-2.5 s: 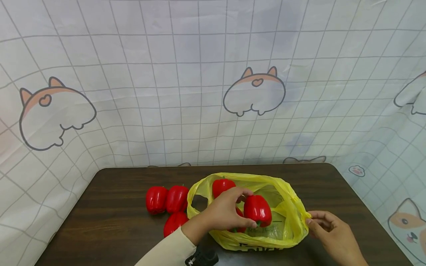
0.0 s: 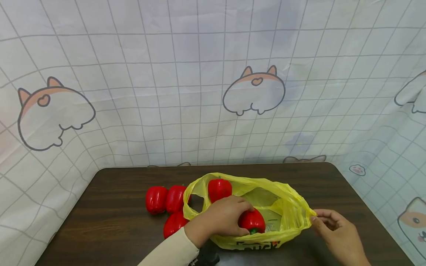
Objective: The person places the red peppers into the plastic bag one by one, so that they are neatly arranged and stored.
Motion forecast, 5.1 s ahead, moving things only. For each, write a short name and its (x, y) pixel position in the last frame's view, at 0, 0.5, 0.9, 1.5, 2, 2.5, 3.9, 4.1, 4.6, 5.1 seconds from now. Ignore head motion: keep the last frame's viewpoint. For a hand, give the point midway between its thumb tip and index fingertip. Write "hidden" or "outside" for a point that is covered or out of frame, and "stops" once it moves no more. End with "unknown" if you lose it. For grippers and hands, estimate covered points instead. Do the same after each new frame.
red bell pepper: (156, 200) (156, 200) (156, 200) (156, 200) (156, 200) (156, 200) (153, 197) (151, 193) (157, 186) (167, 182)
left hand: (249, 219) (239, 210) (213, 204) (179, 193) (163, 193) (156, 194) (152, 193) (150, 189) (155, 182) (165, 179)

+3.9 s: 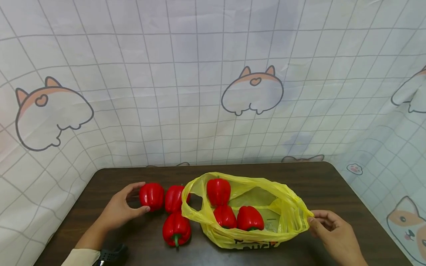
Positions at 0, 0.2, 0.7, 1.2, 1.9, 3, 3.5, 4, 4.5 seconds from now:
red bell pepper: (152, 197) (150, 193) (156, 186) (166, 182) (194, 183) (219, 185) (230, 188) (237, 189) (243, 190)
left hand: (151, 193) (149, 189) (154, 182) (164, 179) (189, 180) (214, 181) (225, 183) (234, 186) (239, 187)

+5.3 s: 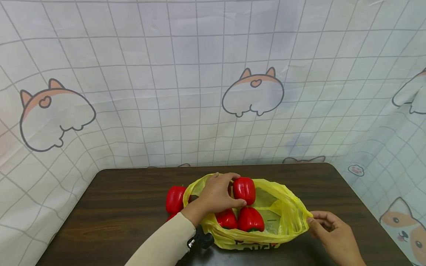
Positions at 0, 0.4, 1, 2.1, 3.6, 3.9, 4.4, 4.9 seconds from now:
red bell pepper: (244, 191) (243, 193) (242, 197) stops
left hand: (241, 187) (241, 188) (240, 192) (232, 189) (180, 202) (174, 210) (173, 219) (172, 222)

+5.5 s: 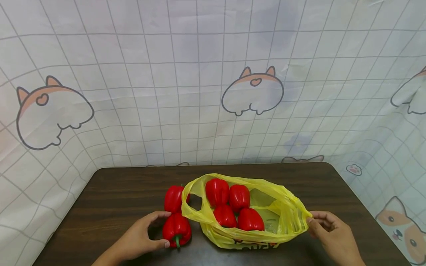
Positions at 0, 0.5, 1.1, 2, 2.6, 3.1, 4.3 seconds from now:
red bell pepper: (177, 231) (177, 232) (170, 232) (183, 210) (205, 200) (220, 197) (248, 198)
left hand: (172, 223) (172, 225) (165, 224) (178, 205) (199, 198) (213, 195) (243, 194)
right hand: (302, 212) (301, 207) (299, 203) stops

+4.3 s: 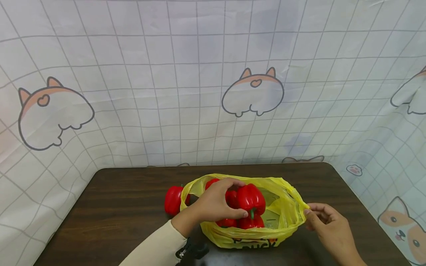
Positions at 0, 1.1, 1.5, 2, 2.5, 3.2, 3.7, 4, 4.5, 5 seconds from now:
red bell pepper: (250, 201) (270, 205) (273, 209) (277, 214) (278, 219) stops
left hand: (244, 196) (263, 201) (267, 205) (271, 210) (273, 216) (271, 221) (265, 212) (247, 202) (214, 187) (193, 186)

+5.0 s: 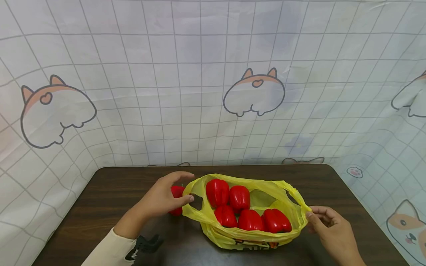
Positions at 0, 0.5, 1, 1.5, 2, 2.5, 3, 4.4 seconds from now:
red bell pepper: (177, 200) (177, 200) (177, 200) (177, 200) (177, 200) (176, 200) (169, 190) (200, 184)
left hand: (194, 185) (180, 187) (175, 191) (174, 195) (174, 197) (175, 197) (166, 188) (194, 183)

